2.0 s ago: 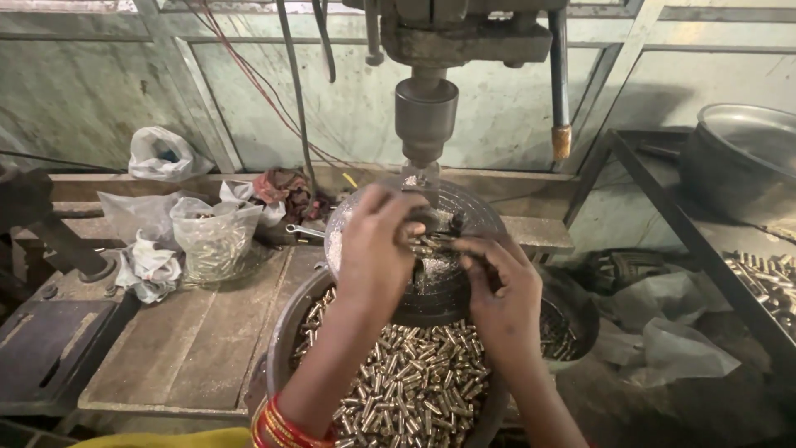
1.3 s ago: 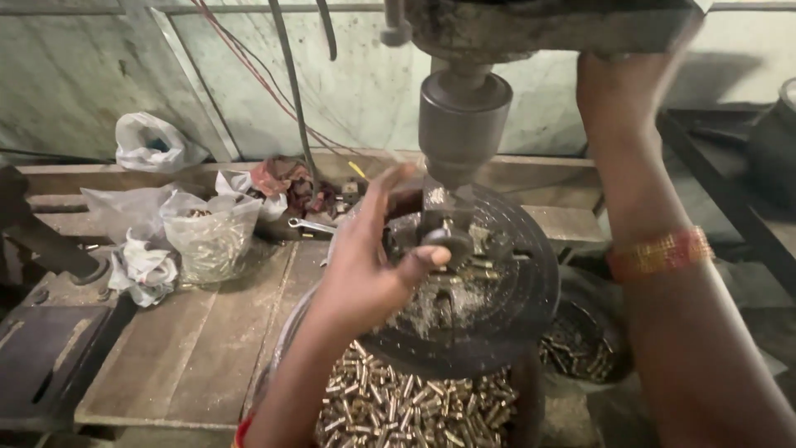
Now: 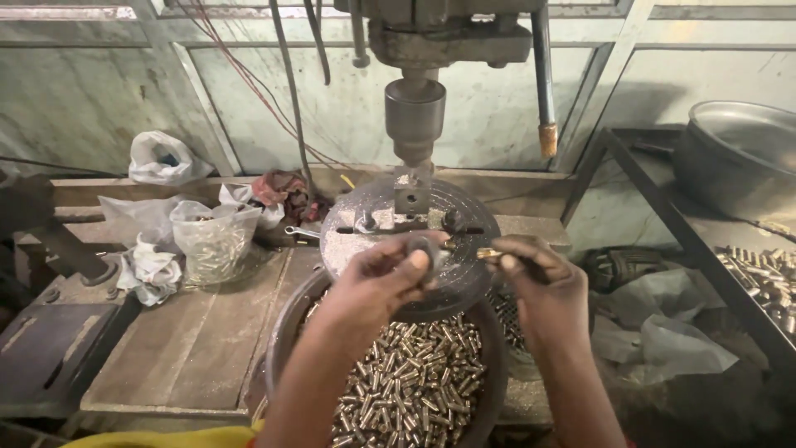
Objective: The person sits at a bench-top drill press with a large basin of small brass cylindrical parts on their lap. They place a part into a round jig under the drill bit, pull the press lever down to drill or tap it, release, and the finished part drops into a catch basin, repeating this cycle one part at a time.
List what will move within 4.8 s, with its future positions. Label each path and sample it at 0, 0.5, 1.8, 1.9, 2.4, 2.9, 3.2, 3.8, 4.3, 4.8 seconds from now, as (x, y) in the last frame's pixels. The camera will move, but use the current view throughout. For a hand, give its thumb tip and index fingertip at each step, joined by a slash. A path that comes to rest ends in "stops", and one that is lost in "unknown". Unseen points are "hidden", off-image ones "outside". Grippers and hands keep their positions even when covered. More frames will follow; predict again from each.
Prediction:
round metal jig holder with knob: (422, 255) (416, 244) (420, 227) (418, 224) (410, 223) (395, 234) (378, 242) (418, 287) (366, 264) (352, 249)
left hand: (423, 260)/(436, 245) (421, 254)/(425, 236) (417, 228)/(393, 171) (415, 227)/(390, 170) (418, 231)/(418, 206) (411, 248)/(407, 224) (388, 248)/(397, 230) (415, 284)/(432, 268) (373, 270)/(381, 252) (361, 258)/(359, 233)
right hand: (508, 260)/(503, 243) (468, 273)/(468, 240) (546, 63)/(569, 40) (538, 56)/(550, 49) (510, 314)/(500, 305) (517, 330)/(515, 322) (531, 281)/(532, 273) (470, 265)/(459, 265) (413, 236)/(418, 230) (393, 217)/(416, 243)

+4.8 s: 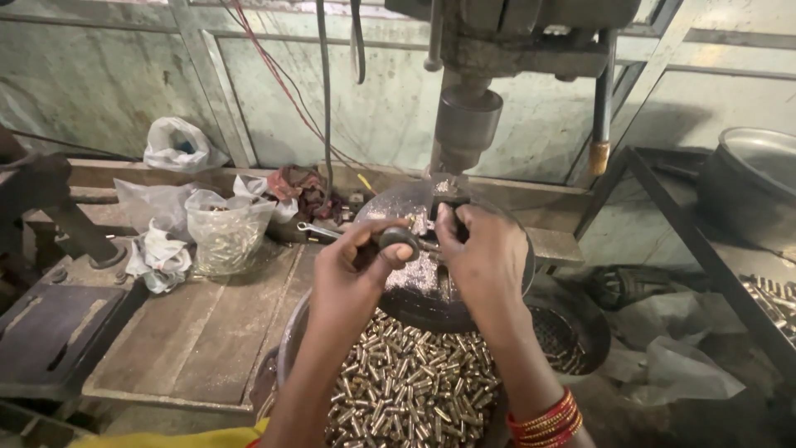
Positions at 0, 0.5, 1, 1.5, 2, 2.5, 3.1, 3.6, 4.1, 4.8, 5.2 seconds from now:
round metal jig holder with knob: (398, 241) (441, 234) (457, 225) (462, 229) (459, 222) (456, 240) (477, 269) (438, 234) (442, 231) (450, 221) (459, 229)
drill press lever with orange tip: (603, 105) (603, 105) (603, 105) (603, 105) (603, 105) (603, 105) (603, 105) (603, 105) (603, 105) (612, 65) (608, 96)
left hand: (408, 250)/(405, 226) (437, 241)/(446, 209) (444, 230)/(427, 166) (472, 231)/(439, 166) (465, 232)/(457, 197) (471, 247)/(466, 224) (480, 270)/(495, 263) (432, 244)/(437, 218) (429, 239)/(437, 217) (456, 227)/(428, 162) (450, 235)/(430, 172)
right hand: (440, 212)/(460, 239) (474, 258)/(478, 238) (536, 235)/(534, 217) (592, 76)/(610, 42) (555, 236)/(549, 239) (538, 335)/(545, 326) (524, 279)/(518, 265) (492, 277)/(491, 249) (496, 279)/(487, 265) (576, 79)/(616, 35) unknown

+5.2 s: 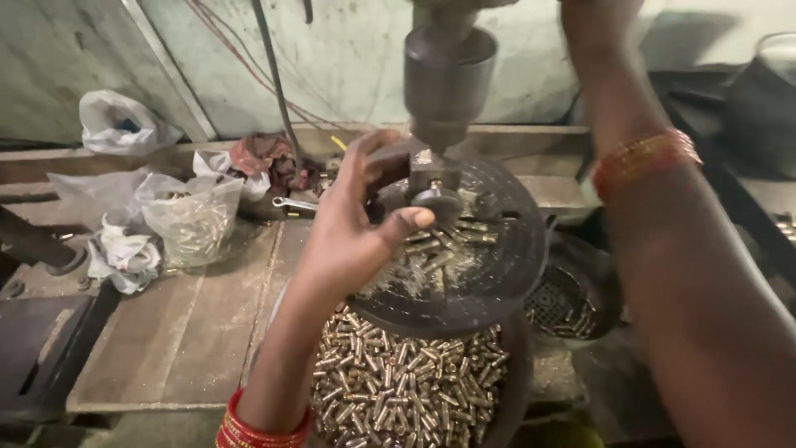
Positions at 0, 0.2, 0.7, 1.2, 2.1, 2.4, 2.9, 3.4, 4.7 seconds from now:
round metal jig holder with knob: (437, 205) (446, 205) (430, 211) (428, 208) (376, 225) (421, 239) (463, 283) (398, 215) (435, 209)
drill press lever with orange tip: outside (633, 16) (631, 26) stops
small brass cylindrical part: hidden hidden hidden hidden hidden hidden (493, 271) (415, 190) hidden
left hand: (426, 216)/(394, 134) (433, 216)/(406, 148) (452, 216)/(444, 182) (444, 217)/(440, 180) (390, 225)/(380, 206) (426, 245)/(440, 227) (464, 283)/(473, 270) (394, 223)/(403, 195) (436, 217)/(393, 146)

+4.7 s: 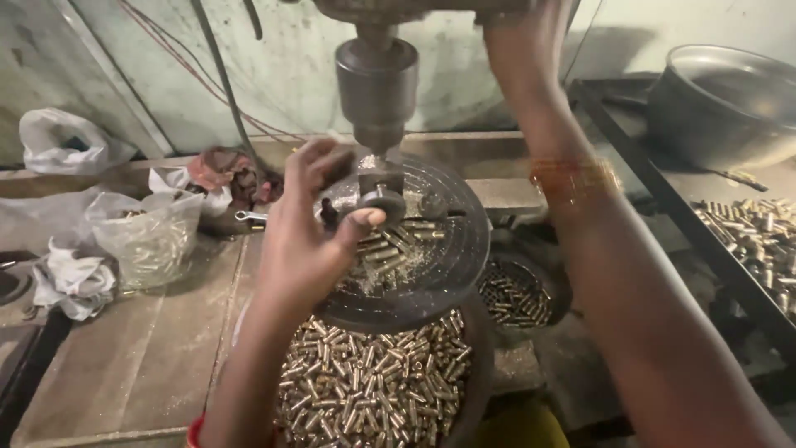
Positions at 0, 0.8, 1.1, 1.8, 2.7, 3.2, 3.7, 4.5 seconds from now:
round metal jig holder with knob: (381, 207) (378, 228) (360, 236) (384, 253) (368, 197) (377, 198) (384, 210) (379, 208)
left hand: (382, 214)/(335, 146) (392, 230)/(386, 205) (375, 248)/(379, 222) (379, 249)/(402, 228) (358, 214)/(374, 174) (376, 200)/(344, 121) (376, 212)/(343, 135) (392, 214)/(390, 186)

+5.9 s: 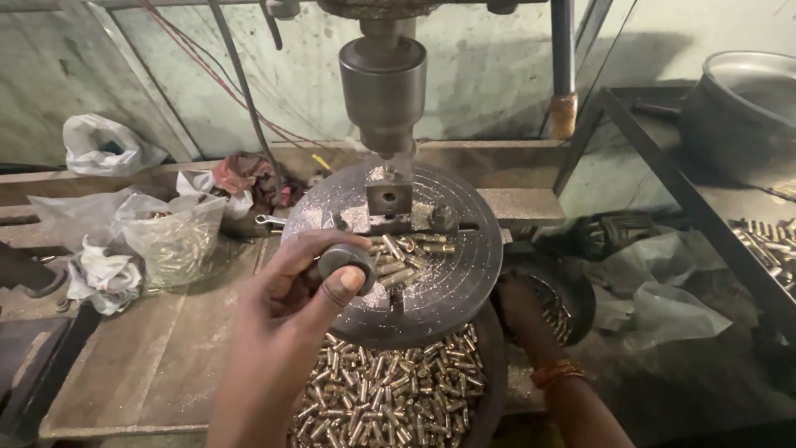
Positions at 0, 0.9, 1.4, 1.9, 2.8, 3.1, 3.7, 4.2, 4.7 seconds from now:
round metal jig holder with knob: (347, 266) (455, 326) (389, 249) (386, 211) (396, 222) (382, 213) (371, 244) (422, 273) (384, 220)
left hand: (361, 274)/(364, 249) (453, 329)/(479, 299) (396, 267)/(396, 241) (368, 214)/(340, 146) (399, 231)/(355, 155) (392, 225)/(380, 185) (388, 257)/(393, 226) (419, 273)/(442, 255) (369, 225)/(378, 198)
right hand: (490, 298)/(488, 290) (517, 317)/(524, 302) (463, 307)/(459, 270) (464, 307)/(446, 292) outside (509, 203)/(504, 194) (522, 273)/(523, 266) (464, 269)/(460, 254) (451, 265)/(439, 248)

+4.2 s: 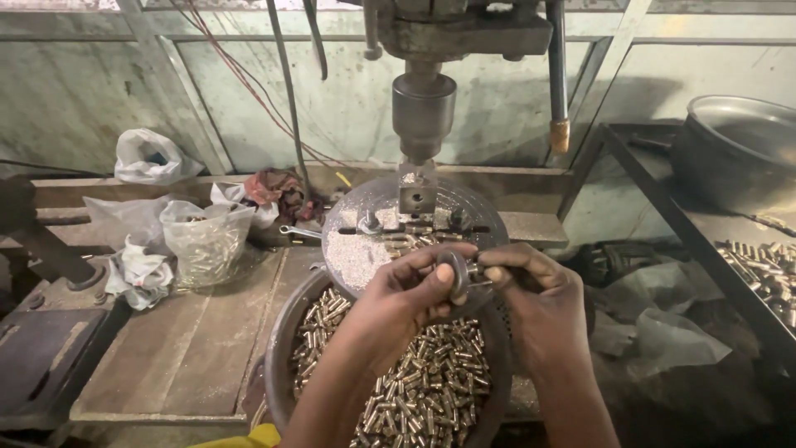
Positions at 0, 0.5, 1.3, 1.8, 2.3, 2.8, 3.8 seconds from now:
round metal jig holder with knob: (453, 273) (420, 228) (439, 235) (418, 220) (414, 243) (438, 264) (415, 220)
left hand: (451, 271)/(469, 258) (407, 232)/(416, 209) (434, 237)/(400, 168) (425, 225)/(420, 193) (428, 252)/(425, 232) (437, 267)/(453, 250) (398, 222)/(378, 167)
right hand: (487, 273)/(485, 260) (476, 269)/(467, 253) (610, 34)/(589, 43) (519, 230)/(511, 223) (525, 324)/(523, 307) (490, 263)/(486, 251) (476, 250)/(473, 230)

